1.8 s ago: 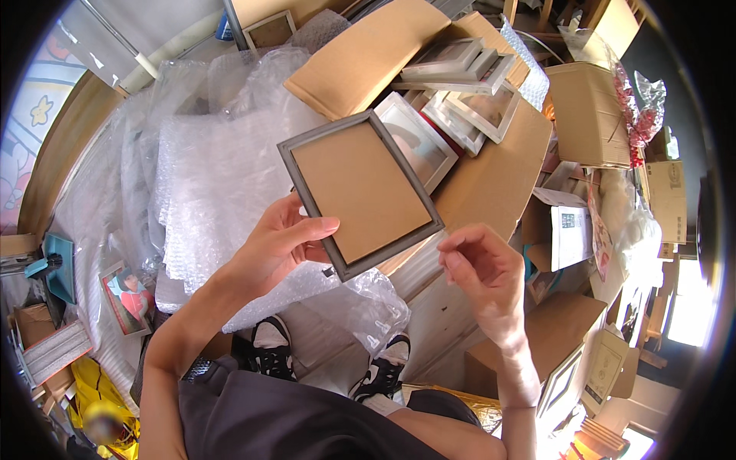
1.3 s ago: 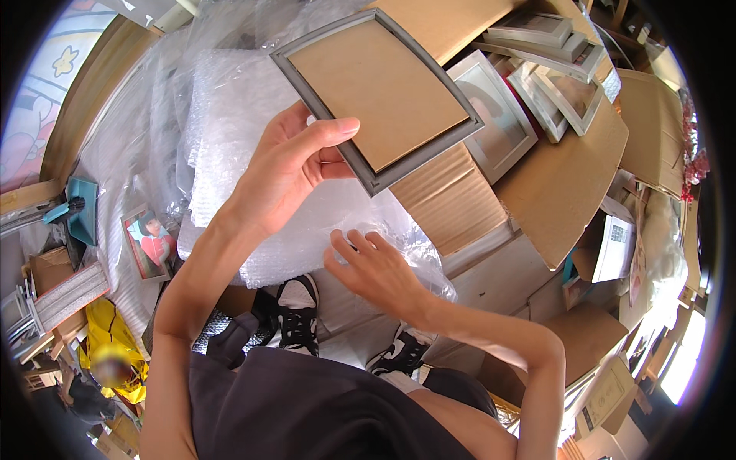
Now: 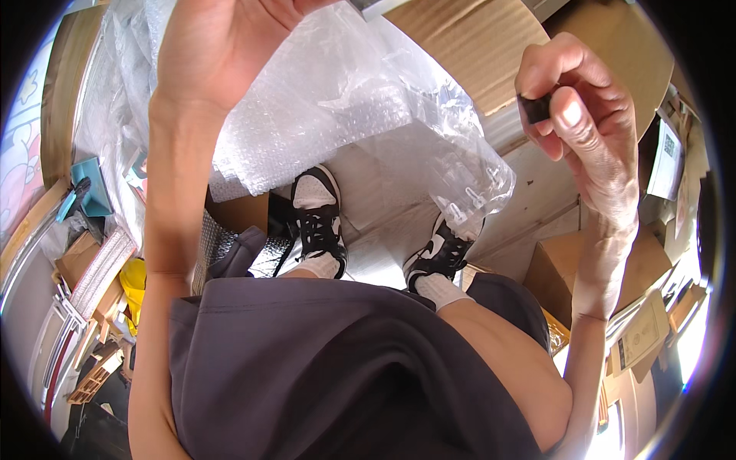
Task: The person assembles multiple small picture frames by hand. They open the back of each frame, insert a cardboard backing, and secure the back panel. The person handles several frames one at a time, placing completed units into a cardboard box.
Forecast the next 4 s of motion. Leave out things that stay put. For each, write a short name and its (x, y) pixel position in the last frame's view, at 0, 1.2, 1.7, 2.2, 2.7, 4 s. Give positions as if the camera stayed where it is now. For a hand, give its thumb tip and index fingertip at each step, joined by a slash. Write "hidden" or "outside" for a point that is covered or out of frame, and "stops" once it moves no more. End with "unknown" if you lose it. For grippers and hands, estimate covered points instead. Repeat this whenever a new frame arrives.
gray picture frame with plain cardboard backing: (374, 6) outside outside outside outside hidden
small black hanger clip: (535, 108) (601, 99) (535, 27) (516, 4) outside outside
left hand: outside (331, 4)/outside (383, 23)/outside (406, 39)/outside (409, 34)/outside outside
right hand: (572, 115)/(529, 85) (586, 137)/(594, 114) (563, 50)/(539, 53) (546, 31)/(524, 28) (538, 23)/(515, 17) (568, 10)/outside

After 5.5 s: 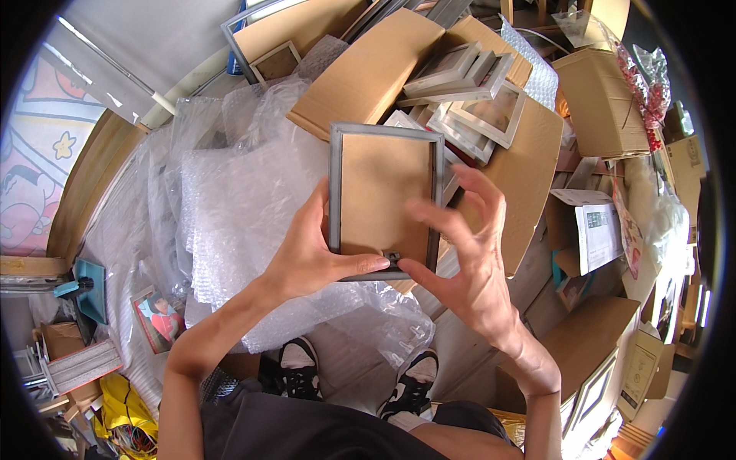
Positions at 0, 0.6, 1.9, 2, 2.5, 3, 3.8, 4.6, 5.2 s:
gray picture frame with plain cardboard backing: (385, 198) (419, 189) (474, 230) (472, 229) (461, 242) (448, 232) (446, 230) (444, 222) (441, 223)
small black hanger clip: (392, 261) (424, 252) (477, 296) (472, 295) (473, 318) (470, 311) (465, 302) (460, 301) (463, 294)
left hand: (386, 264)/(367, 177) (413, 248)/(405, 165) (469, 265)/(471, 195) (465, 263)/(466, 194) (459, 286)/(463, 217) (453, 282)/(457, 226) (452, 275)/(451, 242) (453, 267)/(452, 211) (448, 266)/(451, 218)
right hand: (416, 261)/(424, 213) (442, 262)/(447, 252) (553, 229)/(533, 222) (549, 232)/(531, 217) (520, 222)/(539, 188) (500, 224)/(520, 182) (500, 222)/(514, 185) (550, 189)/(559, 147) (492, 200)/(503, 167)

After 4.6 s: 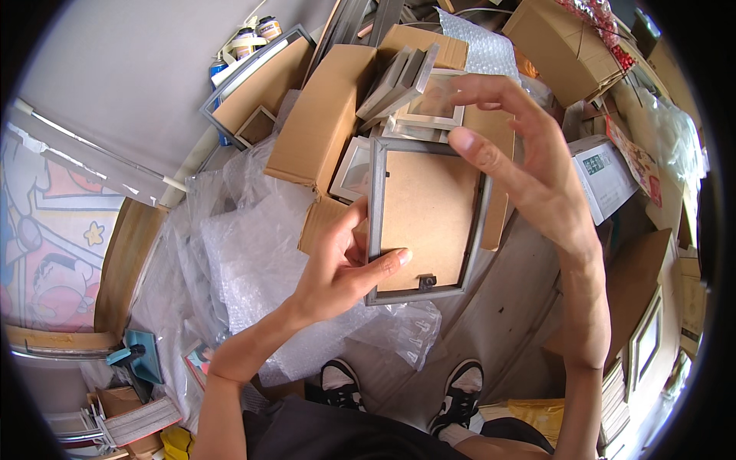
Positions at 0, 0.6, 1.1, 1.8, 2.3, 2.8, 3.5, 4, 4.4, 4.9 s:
gray picture frame with plain cardboard backing: (427, 220) (424, 221) (419, 227) (554, 213) (668, 354) (654, 344) stops
silver picture frame with baby portrait: (359, 171) (359, 171) (359, 171) (359, 171) (359, 171) (359, 171) (370, 180) (354, 155) (378, 196) (359, 205)
left hand: (407, 252)/(396, 205) (406, 253)/(397, 212) (405, 250)/(395, 213) (538, 275)/(563, 224) (465, 294)/(486, 256) (327, 193)/(328, 171) (314, 215)/(316, 198) (324, 208)/(323, 178) (345, 231)/(349, 209) (329, 227)/(336, 205)
right hand: (449, 150)/(454, 108) (408, 183)/(419, 151) (403, 181)/(415, 150) (587, 244)/(572, 220) (668, 353)/(662, 353) (655, 250)/(651, 240) (409, 172)/(408, 159) (451, 174)/(438, 168) (467, 218)/(441, 202) (467, 232)/(433, 217)

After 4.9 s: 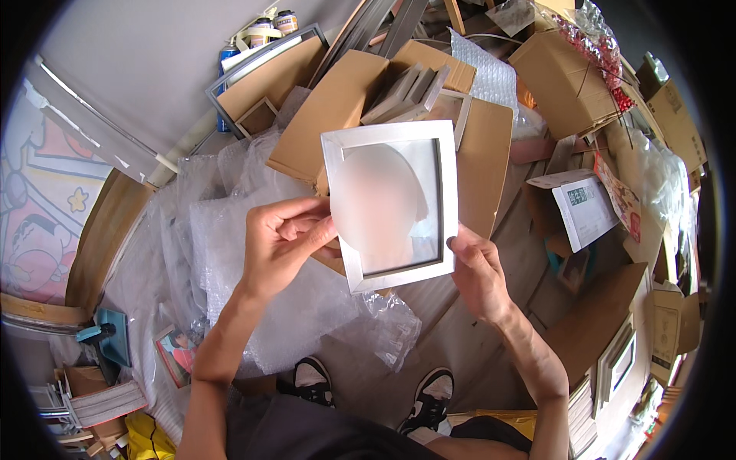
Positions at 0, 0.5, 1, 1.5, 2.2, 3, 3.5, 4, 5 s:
silver picture frame with baby portrait: (391, 205) (388, 193) (335, 233) (316, 236) (178, 356) (177, 362) stops
silver picture frame with photo of a standing person: hidden hidden (396, 186) (396, 186) (396, 186) (396, 186) (382, 186) (372, 169) (296, 214)
left hand: (334, 224)/(341, 205) (371, 257)/(355, 187) (261, 275)/(392, 185) (236, 274)/(373, 180) (197, 363)/(156, 349) (315, 232)/(318, 201) (348, 166)/(351, 150) (351, 149)/(352, 134) (240, 181)/(255, 151)
right hand: (459, 244)/(429, 227) (433, 261)/(435, 217) (393, 324)/(390, 290) (422, 287)/(415, 273) (425, 195)/(417, 177) (404, 195)/(414, 173) (418, 202)/(413, 173) (487, 169)/(481, 160) (452, 110)/(447, 126)

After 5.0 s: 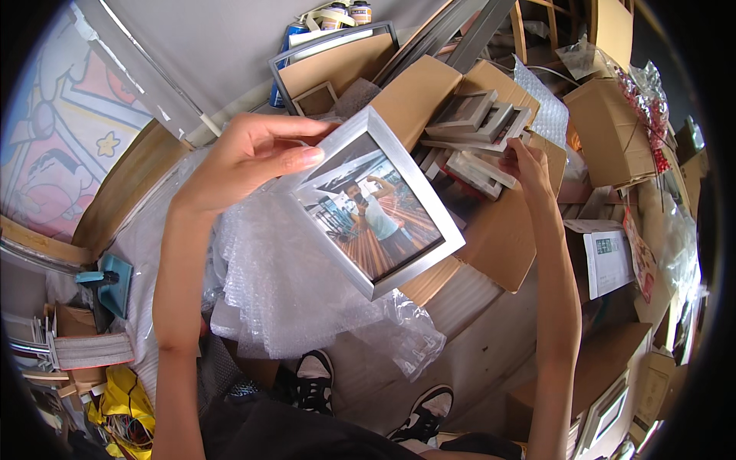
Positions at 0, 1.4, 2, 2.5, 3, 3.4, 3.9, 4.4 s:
silver picture frame with photo of a standing person: (370, 205) (210, 212) (230, 216) (247, 220) (259, 221) (360, 246) (440, 229) (450, 240)
left hand: (315, 157)/(332, 130) (196, 207)/(234, 196) (199, 218)/(237, 205) (224, 185)/(266, 166) (250, 145)/(292, 140) (349, 180)/(368, 157) (192, 294)/(172, 287) (176, 338)/(165, 329)
right hand: (512, 137)/(504, 152) (513, 160)/(508, 178) (519, 165)/(519, 158) (380, 264)/(389, 236) (330, 272)/(332, 227) (380, 259)/(368, 208) (466, 231)/(437, 210) (472, 244)/(448, 230)

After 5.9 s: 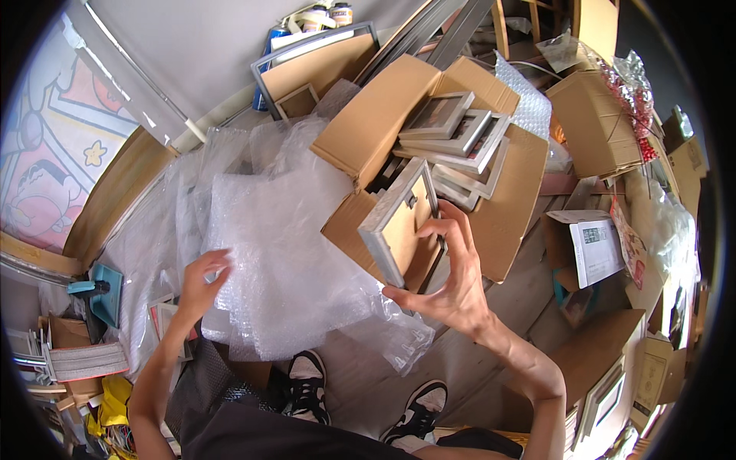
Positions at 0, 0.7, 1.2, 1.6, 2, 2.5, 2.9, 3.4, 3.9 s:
silver picture frame with photo of a standing person: (403, 228) (462, 227) (414, 230) (383, 237) (382, 240) (383, 242) (383, 244) (378, 230) (377, 217)
left hand: (228, 270)/(229, 251) (375, 275)/(392, 242) (399, 272)/(422, 207) unknown
right hand: (394, 291)/(425, 230) (528, 225)/(428, 197) (416, 272)/(432, 222) (416, 280)/(459, 221) (425, 273)/(465, 226) (428, 270)/(462, 228) (462, 247)/(482, 220) (464, 259)/(475, 267) (459, 256)/(472, 259)

